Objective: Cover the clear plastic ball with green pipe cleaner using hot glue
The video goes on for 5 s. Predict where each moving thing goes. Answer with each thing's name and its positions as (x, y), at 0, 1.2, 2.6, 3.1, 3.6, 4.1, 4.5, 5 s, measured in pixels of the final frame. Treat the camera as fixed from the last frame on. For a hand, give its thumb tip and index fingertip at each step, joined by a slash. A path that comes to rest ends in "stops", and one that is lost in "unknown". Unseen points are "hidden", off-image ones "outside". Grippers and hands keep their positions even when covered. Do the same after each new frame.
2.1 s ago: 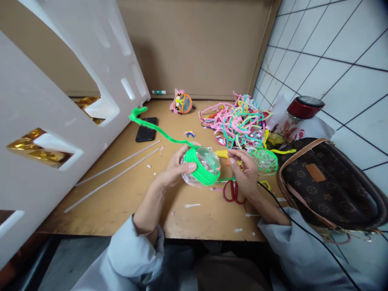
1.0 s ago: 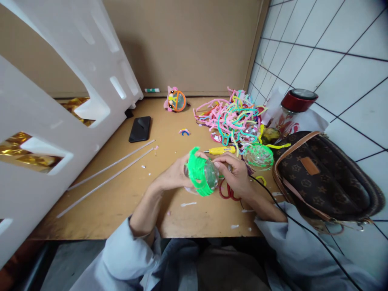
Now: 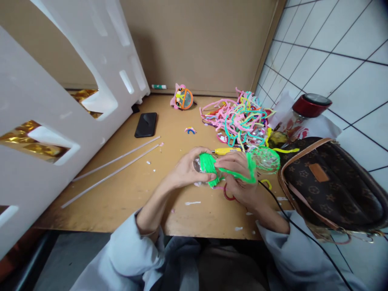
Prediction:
green pipe cleaner: (233, 173) (233, 195) (242, 182) (231, 170) (224, 149) (223, 149) (222, 147) (216, 140)
yellow hot glue gun: (227, 151) (227, 151) (227, 151) (227, 151) (232, 153) (230, 151) (247, 140) (238, 145)
left hand: (215, 177)/(211, 157) (213, 177)/(211, 158) (213, 183)/(216, 162) (212, 180)/(211, 158) (210, 173)/(205, 154) (208, 172)/(204, 152) (208, 170)/(203, 152) (208, 168)/(203, 152)
right hand: (223, 169)/(214, 170) (220, 180)/(214, 182) (223, 176)/(217, 176) (232, 166)/(225, 166) (230, 154)/(235, 152) (230, 157)/(238, 156) (244, 149)/(252, 146) (238, 153)/(245, 153)

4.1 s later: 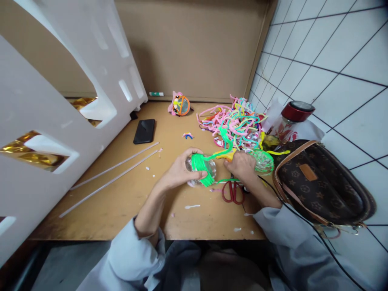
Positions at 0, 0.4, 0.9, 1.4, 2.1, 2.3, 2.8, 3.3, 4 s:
green pipe cleaner: (220, 153) (219, 151) (213, 145) (219, 150) stops
yellow hot glue gun: (227, 154) (243, 144) (233, 149) (233, 149) (232, 149) (232, 149) (232, 150) (233, 150) (235, 149)
right hand: (227, 160)/(234, 159) (240, 152)/(247, 149) (234, 157)/(241, 156) (234, 157)/(240, 156) (236, 158)/(239, 159) (236, 158)/(240, 161) stops

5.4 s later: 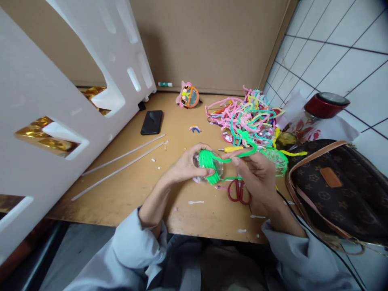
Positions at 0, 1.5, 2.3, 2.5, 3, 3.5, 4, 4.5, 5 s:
green pipe cleaner: (235, 158) (224, 165) (216, 182) (219, 187) (224, 187) (225, 188) (227, 188) (229, 187) (235, 174)
right hand: (233, 160)/(226, 161) (226, 172)/(218, 170) (225, 180)/(217, 182) (225, 181)/(218, 183) (217, 170)/(216, 166) (218, 162)/(216, 168) (223, 164)/(219, 165) (218, 175)/(211, 170) (220, 172)/(216, 170)

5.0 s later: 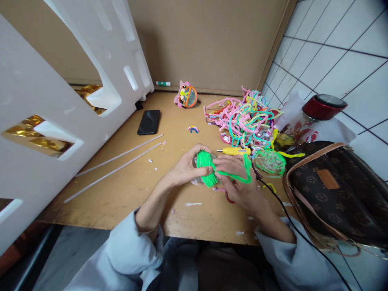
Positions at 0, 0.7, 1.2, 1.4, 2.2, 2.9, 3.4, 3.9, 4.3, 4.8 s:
green pipe cleaner: (233, 176) (237, 162) (233, 170) (232, 172) (214, 195) (211, 197) (212, 195) stops
left hand: (210, 170)/(209, 156) (212, 171)/(209, 157) (212, 171)/(209, 156) (212, 171)/(209, 156) (212, 172)/(209, 157) (215, 176)/(209, 155) (217, 174)/(210, 155) stops
right hand: (218, 174)/(214, 172) (219, 168)/(218, 166) (221, 173)/(218, 174) (221, 173)/(218, 172) (217, 178)/(215, 183) (217, 179)/(213, 183) (218, 178)/(214, 180) stops

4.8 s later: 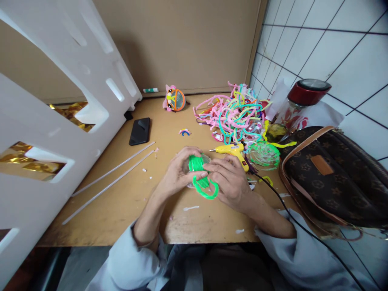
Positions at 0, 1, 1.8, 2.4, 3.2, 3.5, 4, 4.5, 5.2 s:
green pipe cleaner: (206, 196) (206, 195) (207, 193) (211, 187) (215, 175) (216, 183) (216, 170) (191, 140) (212, 148)
left hand: (208, 174)/(202, 159) (207, 174)/(203, 165) (206, 177)/(205, 164) (204, 177)/(205, 164) (212, 188)/(207, 163) (210, 185)/(206, 163) (209, 182)/(203, 160) (200, 174)/(190, 152) (206, 181)/(201, 160)
right hand: (210, 179)/(206, 181) (209, 179)/(206, 181) (210, 178)/(207, 180) (211, 177)/(206, 180) (214, 176)/(205, 174) (212, 179)/(202, 177) (213, 172)/(205, 169) (231, 153)/(225, 153) (207, 160)/(205, 165)

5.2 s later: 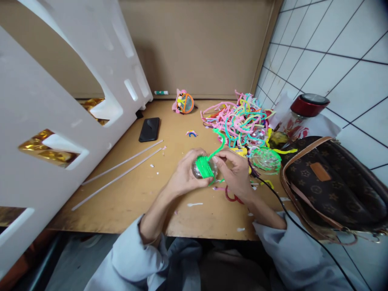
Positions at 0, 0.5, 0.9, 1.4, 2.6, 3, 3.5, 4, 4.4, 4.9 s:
green pipe cleaner: (219, 148) (222, 151) (225, 154) (231, 174) (237, 192) (239, 191) (228, 178) (230, 166) (230, 155) (224, 156)
right hand: (215, 158)/(212, 162) (213, 159)/(209, 160) (222, 160)/(215, 161) (208, 162)/(215, 174) (214, 171)/(216, 172) (212, 169)/(215, 165) (210, 168)/(210, 162) (214, 161)/(210, 165) (215, 160)/(210, 160) (220, 159)/(213, 159)

